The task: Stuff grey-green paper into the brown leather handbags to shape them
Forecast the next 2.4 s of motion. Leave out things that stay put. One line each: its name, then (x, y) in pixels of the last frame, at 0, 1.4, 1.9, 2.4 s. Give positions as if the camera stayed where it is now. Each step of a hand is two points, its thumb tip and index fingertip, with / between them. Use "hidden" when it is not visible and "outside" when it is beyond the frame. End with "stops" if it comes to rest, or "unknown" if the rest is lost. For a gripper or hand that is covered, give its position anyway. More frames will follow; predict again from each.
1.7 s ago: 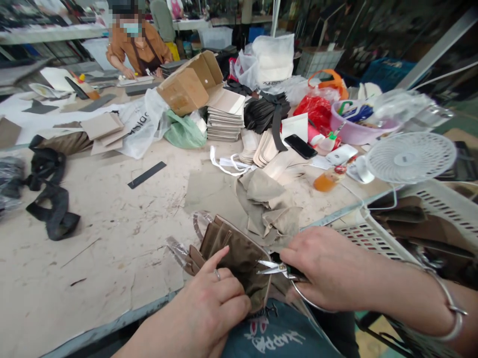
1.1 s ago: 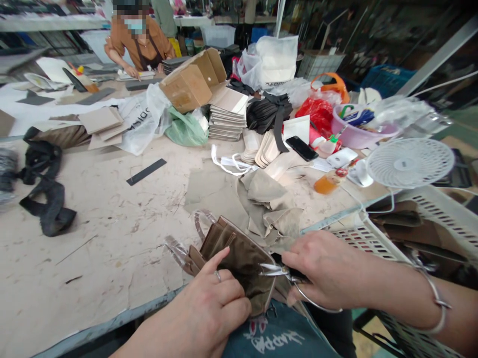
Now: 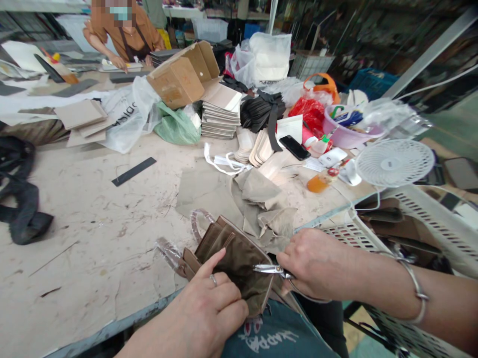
brown leather handbag: (233, 266) hidden (191, 282) (188, 252)
crumpled grey-green paper: (261, 207) (261, 207) (268, 220) (319, 226)
small metal scissors: (279, 271) (190, 200) (199, 199) (199, 199)
right hand: (281, 288)/(289, 271) (200, 200)/(198, 197) (271, 198)/(270, 194) (337, 208)/(326, 194)

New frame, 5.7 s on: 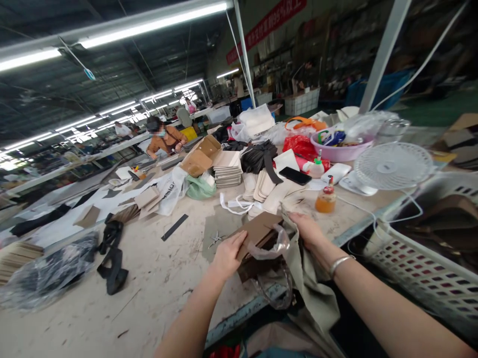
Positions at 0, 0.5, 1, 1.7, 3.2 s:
brown leather handbag: (263, 247) (263, 257) (263, 269) (266, 254) (236, 269)
crumpled grey-green paper: (308, 273) (265, 234) (267, 239) (321, 289) (275, 232)
right hand: (288, 210)/(288, 218) (275, 243)/(266, 232) (262, 217)/(263, 228) (321, 307)/(297, 286) (276, 221)/(274, 230)

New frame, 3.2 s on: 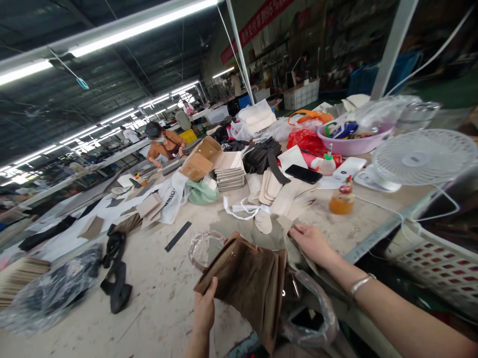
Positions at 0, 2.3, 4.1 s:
brown leather handbag: (246, 286) (230, 354) (218, 279)
crumpled grey-green paper: (288, 244) (302, 244) (310, 279)
left hand: (213, 277)/(216, 271) outside (126, 289)/(142, 296)
right hand: (288, 230)/(286, 240) (351, 253)/(337, 233) outside

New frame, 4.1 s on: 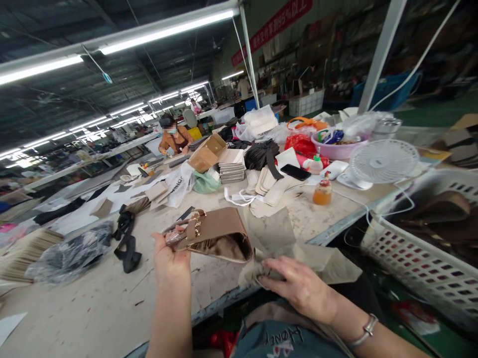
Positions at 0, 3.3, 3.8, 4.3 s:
brown leather handbag: (218, 236) hidden outside (238, 265)
crumpled grey-green paper: (291, 257) (261, 222) stops

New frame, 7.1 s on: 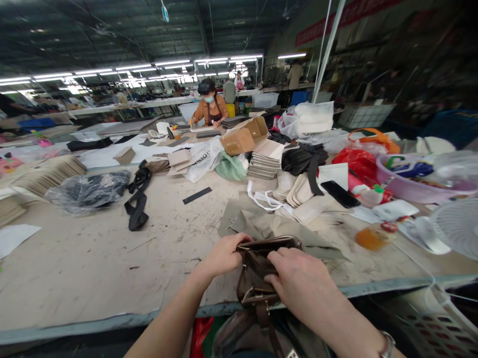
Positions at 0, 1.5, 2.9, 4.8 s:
brown leather handbag: (263, 271) (277, 263) (335, 283) hidden
left hand: (240, 253)/(253, 245) (260, 240)/(260, 237) (311, 243)/(319, 254) (346, 336)/(341, 283)
right hand: (276, 274)/(273, 269) (304, 250)/(301, 250) (360, 251)/(348, 239) unknown

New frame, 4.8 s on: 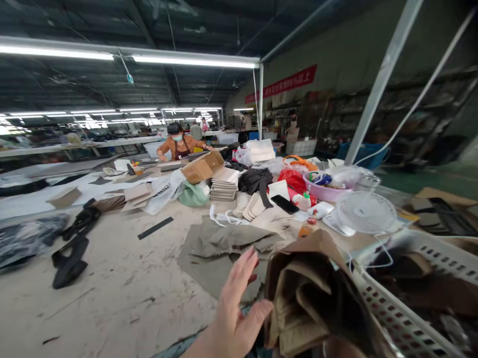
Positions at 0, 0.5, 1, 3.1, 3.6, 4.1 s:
brown leather handbag: hidden (292, 272) (256, 264) (266, 330) (274, 292) (268, 288)
left hand: (263, 303)/(253, 258) (260, 264)/(266, 250) (222, 259)/(226, 262) unknown

